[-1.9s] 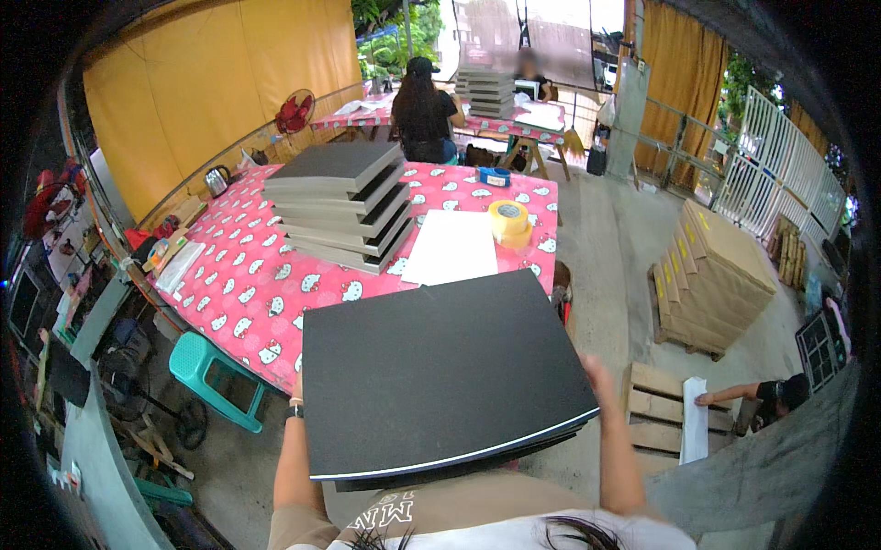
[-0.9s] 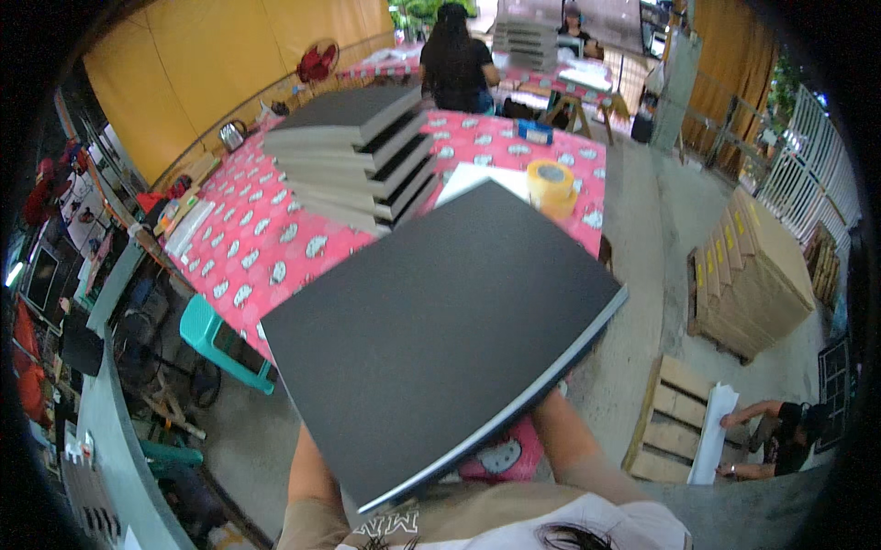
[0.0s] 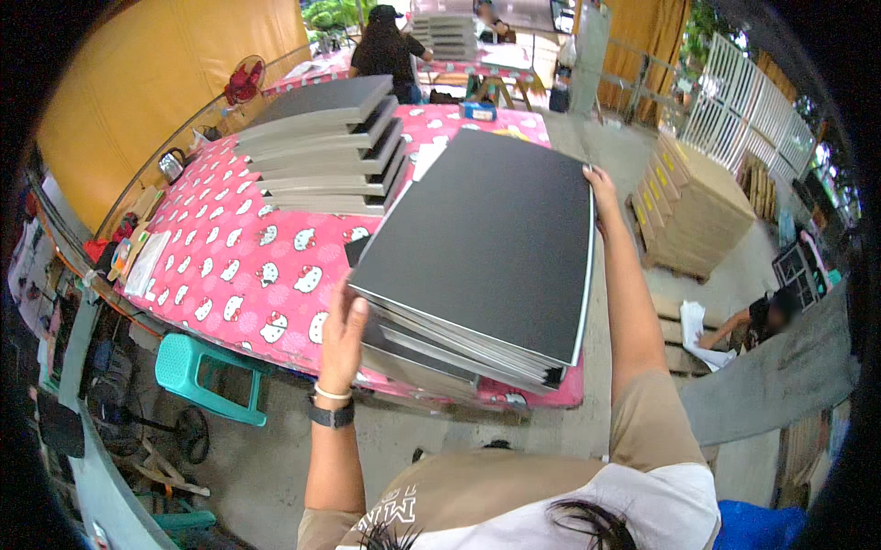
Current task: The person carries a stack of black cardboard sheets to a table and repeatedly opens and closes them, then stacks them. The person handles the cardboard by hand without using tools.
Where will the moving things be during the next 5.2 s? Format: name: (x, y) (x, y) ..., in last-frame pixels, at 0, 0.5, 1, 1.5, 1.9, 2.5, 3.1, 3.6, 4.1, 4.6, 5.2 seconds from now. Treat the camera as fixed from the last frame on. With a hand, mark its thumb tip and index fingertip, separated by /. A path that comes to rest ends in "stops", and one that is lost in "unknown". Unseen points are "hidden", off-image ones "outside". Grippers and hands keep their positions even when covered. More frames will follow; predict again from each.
large stack of black cardboard sheets: (482, 275) (419, 266) stops
bundle of black cardboard sheets: (489, 241) (460, 259) (420, 255) (413, 247) (350, 239) (233, 258) (237, 266) (237, 263) (224, 249) (221, 245) (218, 246)
left hand: (362, 299)/(347, 274) (332, 295)/(333, 282) (303, 243)/(315, 236) (327, 217)/(349, 223) (279, 217)/(295, 223) (171, 274)/(178, 251) (186, 271)/(190, 252) (176, 268)/(182, 259) (232, 247)/(234, 223) stops
right hand: (585, 167)/(586, 167) (597, 197)/(592, 197) (584, 215)/(592, 232) (567, 247)/(581, 256) (464, 197)/(507, 183) (291, 312)/(306, 268) (268, 280)/(300, 242) (268, 272)/(289, 252) (264, 271)/(289, 239) (260, 290)/(274, 247) (256, 281)/(284, 249)

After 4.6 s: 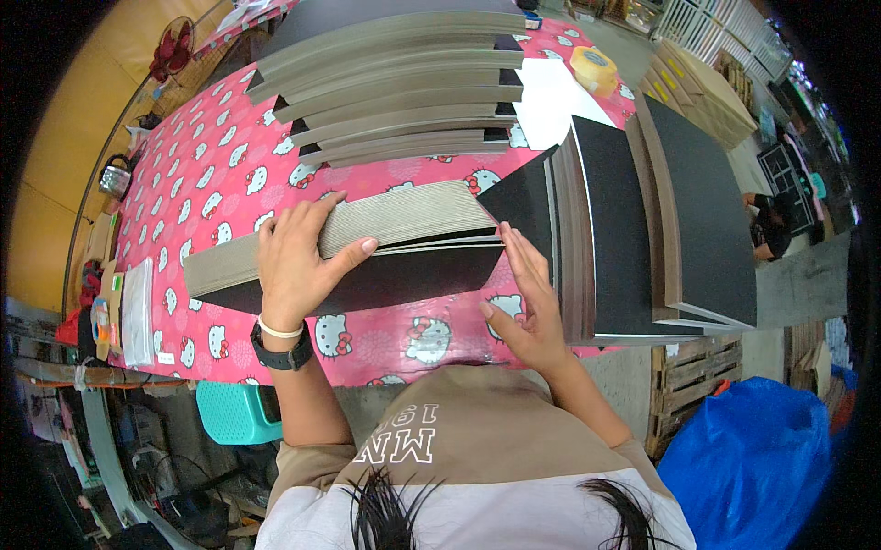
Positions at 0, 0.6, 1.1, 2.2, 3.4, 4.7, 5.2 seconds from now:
right hand: (486, 306)/(507, 233) (501, 299)/(514, 231) (486, 311)/(499, 239) (488, 306)/(500, 238) (492, 288)/(498, 224) (514, 271)/(496, 220) (506, 284)/(493, 225)

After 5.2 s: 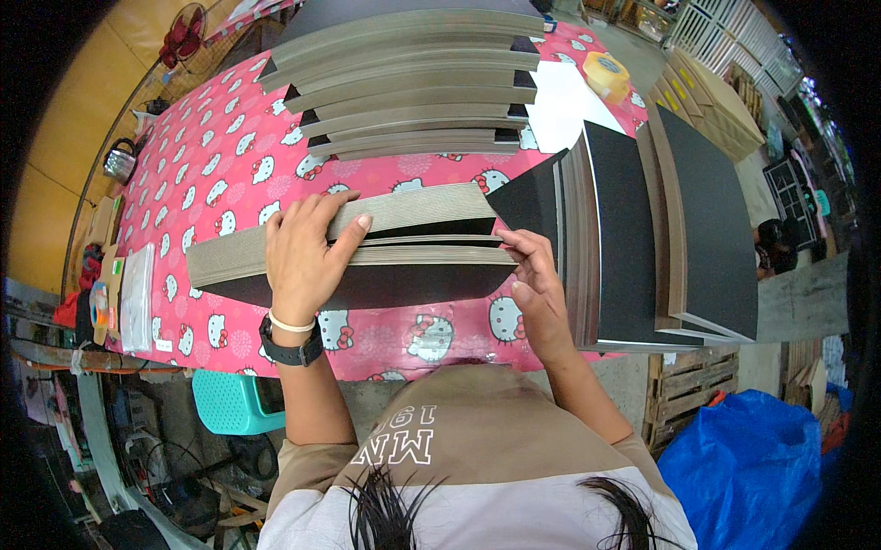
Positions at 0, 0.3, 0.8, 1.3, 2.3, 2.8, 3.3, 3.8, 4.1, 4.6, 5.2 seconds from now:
bundle of black cardboard sheets: (354, 247) (353, 250) (353, 252) (347, 253) (346, 255) (346, 258) (341, 263) (328, 276) (359, 291) (355, 294) (393, 289)
bundle of black cardboard sheets: hidden hidden hidden hidden hidden hidden hidden (346, 219) (353, 207) (698, 121) (684, 220)
right hand: (515, 287)/(503, 226) (510, 285)/(501, 219) (514, 272)/(496, 223) (503, 275)/(496, 220) (500, 273)/(494, 212) (503, 265)/(493, 209) (511, 243)/(494, 224) (486, 221)/(484, 189) (445, 190)/(449, 168) (834, 261)/(820, 243) (788, 307)/(771, 309)

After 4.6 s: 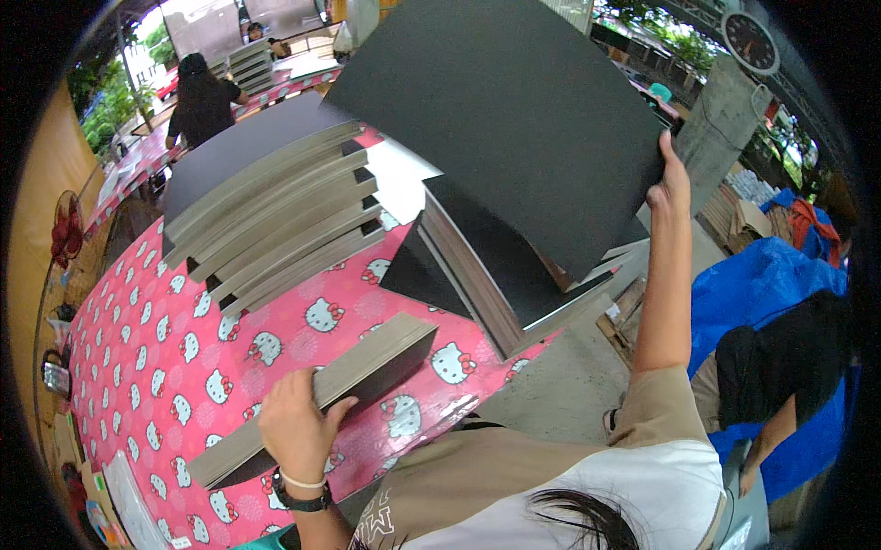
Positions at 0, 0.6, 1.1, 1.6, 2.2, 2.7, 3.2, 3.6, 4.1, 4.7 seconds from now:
bundle of black cardboard sheets: (324, 396) (330, 393) (322, 394) (314, 382) (336, 393) (193, 118) (243, 154) (233, 161) (234, 153) (234, 153)
bundle of black cardboard sheets: (502, 124) (537, 203) (521, 208) (531, 195) (531, 195) (531, 195) (531, 195) (531, 195) (531, 195) (539, 211)
left hand: (348, 403)/(310, 374) (323, 413)/(286, 384) (335, 406)/(299, 378) (281, 421)/(219, 379) (279, 455)/(248, 439) (99, 169)/(110, 173) (141, 202)/(164, 202) (146, 208)/(155, 205) (231, 207)/(221, 179) (473, 167)/(473, 174)
right hand: (663, 129)/(645, 129) (659, 192)/(649, 206) (609, 223)/(601, 211) (397, 346)/(391, 310) (407, 363)/(407, 329) (287, 55)/(315, 35) (337, 92)/(345, 104) (335, 104)/(341, 105) (419, 235)/(423, 206) (632, 273)/(630, 266)

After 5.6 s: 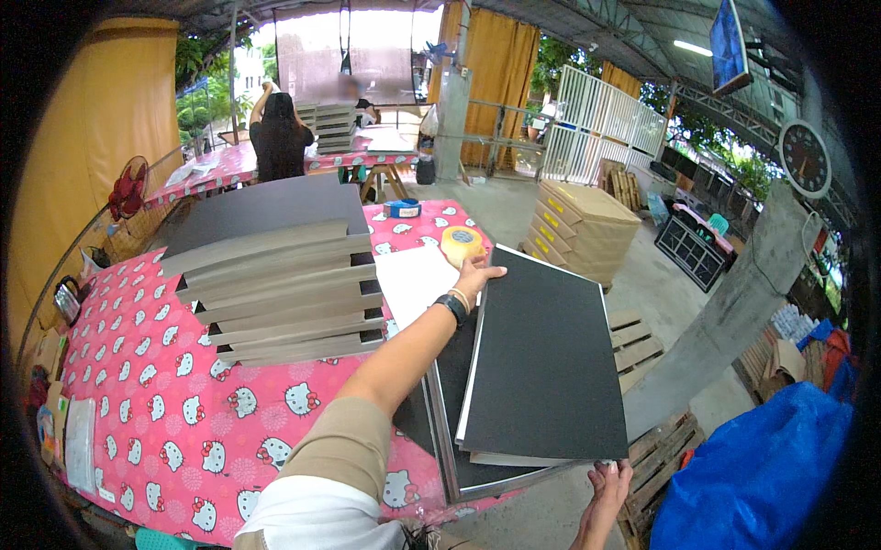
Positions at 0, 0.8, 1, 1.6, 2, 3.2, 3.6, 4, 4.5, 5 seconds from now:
bundle of black cardboard sheets: (544, 360) (456, 442) (368, 444) (258, 433) (244, 415) (239, 411) stops
left hand: (505, 269)/(481, 256) (359, 415)/(378, 405) (267, 441)/(277, 408) (195, 460)/(184, 436) (178, 440)/(169, 415) (224, 385)/(217, 370) (224, 377)/(217, 362) (227, 385)/(216, 364) stops
right hand: (615, 467)/(618, 455) (596, 472)/(620, 432) (505, 471)/(531, 421) (344, 441)/(344, 414) (318, 417)/(326, 384) (328, 422)/(339, 386) (339, 413)/(338, 386) (342, 398)/(334, 369) stops

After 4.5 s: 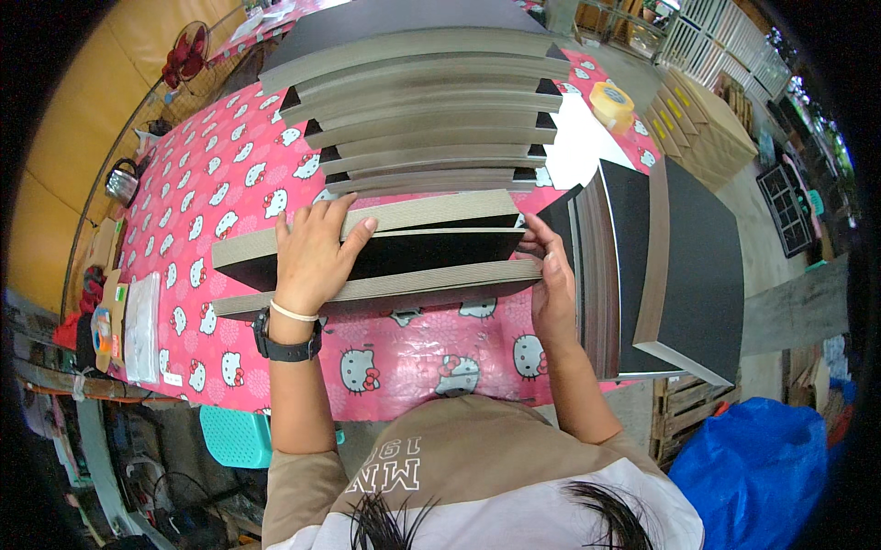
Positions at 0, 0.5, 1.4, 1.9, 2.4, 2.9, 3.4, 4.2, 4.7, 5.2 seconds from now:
right hand: (551, 255)/(530, 214) (543, 258)/(528, 220) (550, 243)/(519, 209) (533, 247)/(517, 226) (540, 245)/(515, 210) (545, 236)/(515, 207) (526, 250)/(513, 215) (524, 264)/(524, 213) (519, 276)/(526, 222) (512, 273)/(525, 217)

